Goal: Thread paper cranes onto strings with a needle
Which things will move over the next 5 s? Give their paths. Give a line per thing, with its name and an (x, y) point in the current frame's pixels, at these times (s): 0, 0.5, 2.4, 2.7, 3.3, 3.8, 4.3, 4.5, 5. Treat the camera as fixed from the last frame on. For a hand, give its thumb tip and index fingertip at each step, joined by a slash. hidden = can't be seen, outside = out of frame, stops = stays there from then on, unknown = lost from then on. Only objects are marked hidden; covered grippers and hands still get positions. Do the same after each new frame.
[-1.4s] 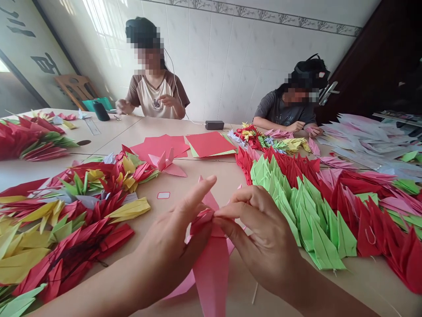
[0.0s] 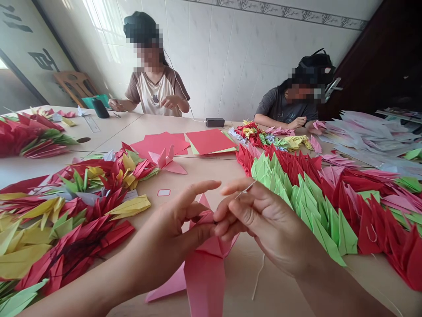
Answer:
pink paper crane: (204, 251) (209, 247) (220, 250) stops
pink paper crane: (166, 161) (166, 161) (174, 165) (173, 153) (204, 170) (198, 172) (198, 172) (199, 172) (221, 205)
long wire needle: (245, 189) (270, 180) (318, 156) (291, 164) (230, 180) (224, 200) (226, 205) (222, 199) hidden
black thread: (208, 223) (245, 209) (347, 241) (316, 230) (269, 247) (236, 252) (241, 259) (241, 256) (238, 263)
left hand: (214, 224)/(220, 186) (212, 213)/(220, 188) (178, 162)/(177, 155) (182, 159)/(181, 153) (193, 169)/(201, 168) (184, 172)/(193, 168) (184, 172)/(192, 173) (185, 175)/(194, 164) (209, 216)/(195, 160)
right hand: (230, 197)/(226, 200) (268, 167)/(265, 178) (314, 169)/(294, 180) (294, 171)/(273, 181) (241, 193)/(227, 200) (228, 203)/(219, 215) (229, 211)/(224, 227) (231, 208)/(223, 222) unknown

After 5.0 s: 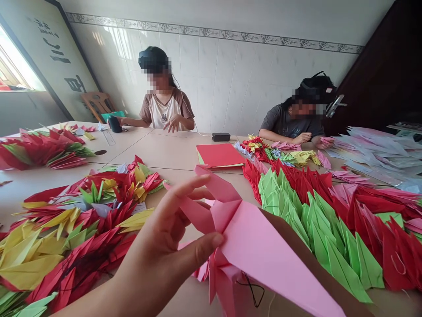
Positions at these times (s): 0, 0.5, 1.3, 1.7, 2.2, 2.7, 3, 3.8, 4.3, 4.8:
pink paper crane: (223, 277) (223, 277) (223, 277) (223, 277) (223, 277) (223, 277) hidden hidden (240, 297) (210, 219)
pink paper crane: (234, 225) (237, 228) (214, 220) (221, 220) (223, 223) (212, 237) (222, 256) (227, 260) (221, 252) (221, 210)
pink paper crane cluster: (201, 269) (201, 269) (201, 269) (201, 269) (201, 269) (201, 269) hidden hidden (202, 271) (183, 256)
long wire needle: hidden hidden (241, 231) hidden hidden hidden hidden (303, 214) (352, 196) (307, 213)
black thread: (251, 286) (249, 295) (246, 278) (247, 277) (242, 273) (250, 283) (251, 273) (254, 245) (303, 255) (292, 265)
left hand: (222, 234)/(209, 180) (222, 242)/(211, 185) (216, 223)/(212, 190) (213, 225)/(215, 188) (220, 227)/(215, 182) (211, 213)/(209, 210) (217, 235)/(234, 200) (223, 244)/(240, 201) (220, 225)/(229, 191) (229, 218)/(230, 175)

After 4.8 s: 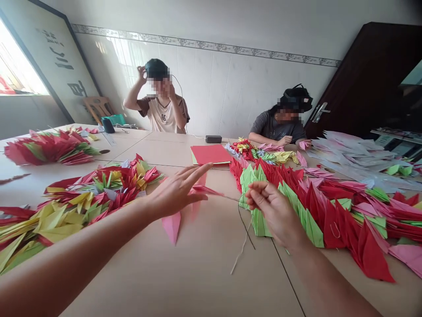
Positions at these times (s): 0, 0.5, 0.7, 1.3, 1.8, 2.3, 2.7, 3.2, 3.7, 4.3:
pink paper crane: (204, 190) (218, 213) stops
pink paper crane cluster: (175, 216) (176, 197) (176, 199) (168, 196) (176, 195) stops
long wire needle: (254, 183) (238, 224) (234, 232) (243, 225) (239, 221) (243, 224) (254, 218) (262, 215) (259, 215) (272, 202)
black thread: (240, 211) (241, 215) (240, 219) (249, 221) (245, 220) (242, 223) (248, 217) (244, 233) (244, 234) (246, 227)
left hand: (206, 189)/(208, 162) (178, 205)/(173, 183) (174, 201)/(177, 186) (155, 194)/(165, 190) (165, 201)/(178, 189) (238, 240)/(245, 215) (237, 230)/(240, 224) (244, 235)/(247, 231) (241, 234)/(235, 245) (222, 231)/(232, 236)
right hand: (250, 189)/(248, 189) (244, 227)/(242, 231) (241, 235)/(238, 239) (255, 223)/(255, 228) (246, 224)/(248, 230) (250, 222)/(249, 225) (258, 212)/(257, 213) (252, 217)/(252, 219) (255, 214)/(253, 216) (266, 205)/(266, 205)

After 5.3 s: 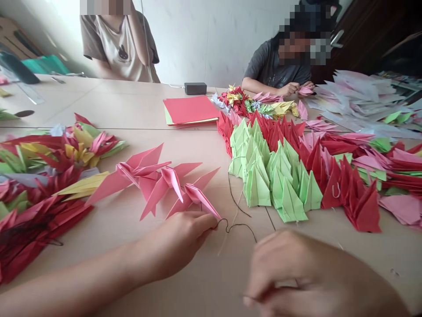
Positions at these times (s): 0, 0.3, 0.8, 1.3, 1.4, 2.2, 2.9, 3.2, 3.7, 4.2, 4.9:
pink paper crane: (166, 180) (166, 180) (166, 180) (166, 180) (166, 180) (151, 187) (137, 188) (145, 188) (154, 189) (154, 189) (145, 190)
pink paper crane: (196, 195) (196, 195) (196, 195) (196, 195) (200, 208) (163, 228) (163, 228) (163, 228) (187, 214) (170, 211) (174, 231)
pink paper crane cluster: (132, 172) (132, 172) (132, 172) (136, 178) (136, 178) (124, 181) (124, 182) (116, 191) (117, 187) (116, 186) (119, 186)
long wire needle: (211, 273) (196, 293) (200, 291) stops
black thread: (232, 226) (234, 227) (217, 254) stops
left hand: (205, 226)/(208, 241) (203, 240)/(210, 250) (115, 188)/(119, 164) (113, 188)/(125, 172) (112, 188)/(125, 172) (100, 191)/(118, 177) (114, 189)/(119, 180) (107, 191)/(116, 185) (109, 188)/(110, 182) (108, 186)/(111, 181) (104, 186)/(109, 184)

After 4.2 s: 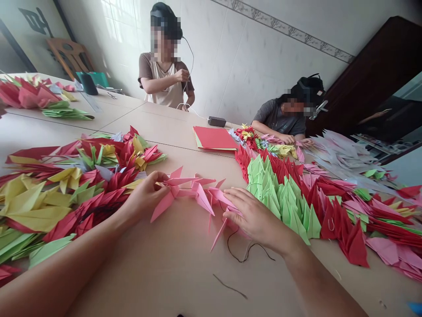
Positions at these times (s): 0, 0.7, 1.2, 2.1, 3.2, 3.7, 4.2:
pink paper crane: (226, 210) (230, 223) (230, 223) (228, 212) hidden hidden (228, 221)
pink paper crane cluster: (171, 187) (176, 187) (176, 190) (179, 192) hidden hidden (172, 200)
stack of red and pink folded cranes: hidden hidden hidden (49, 145) (102, 196) (83, 204) (165, 141)
left hand: (173, 186)/(169, 182) (174, 185)/(171, 184) (169, 190)/(177, 182) (175, 190)/(179, 189) unknown
right hand: (225, 210)/(220, 196) (188, 197)/(195, 175) (210, 194)/(208, 182) (213, 203)/(212, 187) (70, 199)/(116, 184) (44, 229)/(89, 187) (163, 143)/(169, 128)

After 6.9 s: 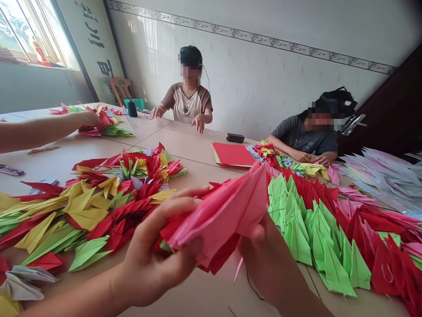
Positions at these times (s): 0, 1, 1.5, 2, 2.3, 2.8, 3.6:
stack of red and pink folded cranes: (214, 218) (241, 205) (247, 196) (249, 193) (243, 182) stops
left hand: (201, 235)/(207, 207) (247, 201)/(226, 169) (252, 225)/(241, 177) (254, 219)/(240, 180) (242, 207)/(228, 172) (238, 201)/(224, 172) (234, 194)/(222, 175)
right hand: (251, 229)/(242, 181) (266, 184)/(245, 178) (265, 187)/(264, 168) (272, 183)/(269, 166) (264, 185)/(274, 162) (256, 191)/(280, 173) (262, 187)/(277, 167)

